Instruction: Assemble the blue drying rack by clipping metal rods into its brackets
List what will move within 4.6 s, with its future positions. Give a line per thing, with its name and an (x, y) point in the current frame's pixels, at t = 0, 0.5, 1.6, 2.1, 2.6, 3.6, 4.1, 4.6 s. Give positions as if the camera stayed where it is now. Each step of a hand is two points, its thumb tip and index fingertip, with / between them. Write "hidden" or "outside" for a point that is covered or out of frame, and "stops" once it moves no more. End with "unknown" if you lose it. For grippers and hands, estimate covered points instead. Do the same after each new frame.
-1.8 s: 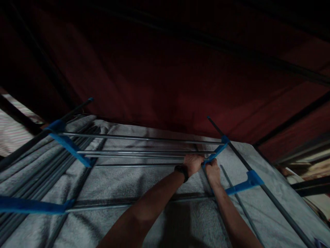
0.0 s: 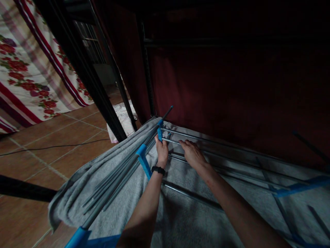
gray metal rod: (217, 174) (217, 174) (217, 174) (217, 174) (221, 172) (221, 171) (222, 172) (225, 172)
left hand: (163, 138)/(163, 135) (166, 142)/(164, 136) (167, 154)/(167, 148) (167, 153)/(167, 152) (167, 151)/(168, 150) unknown
right hand: (188, 148)/(178, 142) (190, 150)/(180, 143) (186, 161)/(179, 154) (182, 158)/(173, 154) (169, 151)/(168, 151) (169, 151)/(167, 153) (170, 151)/(168, 154) (178, 157)/(173, 151)

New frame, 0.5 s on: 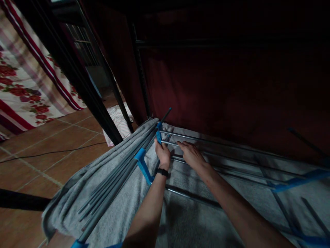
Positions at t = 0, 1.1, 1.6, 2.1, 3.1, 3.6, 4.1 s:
left hand: (163, 143)/(161, 137) (164, 155)/(164, 149) (164, 154)/(164, 153) (164, 152)/(165, 150) unknown
right hand: (187, 149)/(177, 143) (183, 161)/(176, 154) (179, 158)/(171, 154) (166, 152)/(165, 152) (166, 152)/(164, 154) (167, 152)/(165, 154) (175, 157)/(169, 151)

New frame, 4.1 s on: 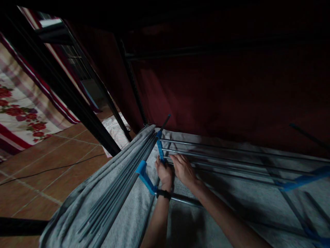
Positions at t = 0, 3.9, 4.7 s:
left hand: (166, 164)/(163, 157) (166, 166)/(166, 164) unknown
right hand: (173, 164)/(167, 158) (180, 169)/(175, 170) (193, 174)/(187, 169)

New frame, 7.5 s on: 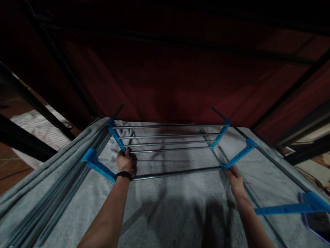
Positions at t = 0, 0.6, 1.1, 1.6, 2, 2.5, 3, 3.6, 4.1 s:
blue and gray drying rack frame: (175, 169) (176, 169) (177, 168) (175, 168) (173, 172) (172, 171) (173, 170) (175, 165) (177, 162)
right hand: (227, 169)/(227, 164) (227, 163)/(225, 166) (227, 163)/(226, 166) (226, 168)/(227, 167) (184, 187)/(179, 178) (153, 182)/(144, 177) (154, 181)/(147, 175) (233, 169)/(235, 161) (231, 159)/(232, 158)

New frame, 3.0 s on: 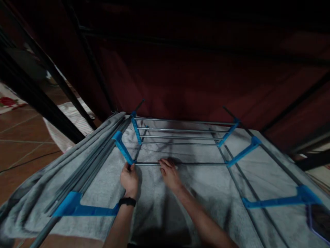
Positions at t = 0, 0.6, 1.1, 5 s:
blue and gray drying rack frame: (179, 161) (181, 157) stops
left hand: (132, 165)/(132, 163) (136, 155)/(135, 155) (138, 152)/(137, 151) unknown
right hand: (163, 168)/(157, 162) (237, 165)/(240, 158) (235, 156)/(237, 156) (196, 188)/(193, 179)

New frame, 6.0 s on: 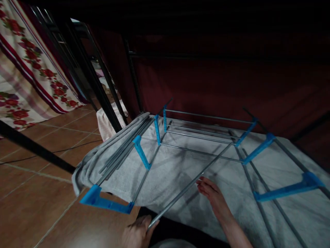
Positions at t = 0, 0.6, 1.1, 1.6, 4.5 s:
blue and gray drying rack frame: (199, 154) (199, 154) (199, 154) (201, 153) (198, 146)
gray metal rod: (190, 186) (194, 187) (209, 165) (211, 155) (195, 145)
left hand: (157, 217)/(155, 219) (152, 196)/(156, 196) (159, 165)/(153, 155) (158, 144)/(154, 138) (242, 156)/(242, 154)
right hand: (204, 183)/(201, 180) (194, 191)/(189, 184) (199, 165)/(196, 162) (191, 150)/(189, 149) (190, 142)/(187, 142)

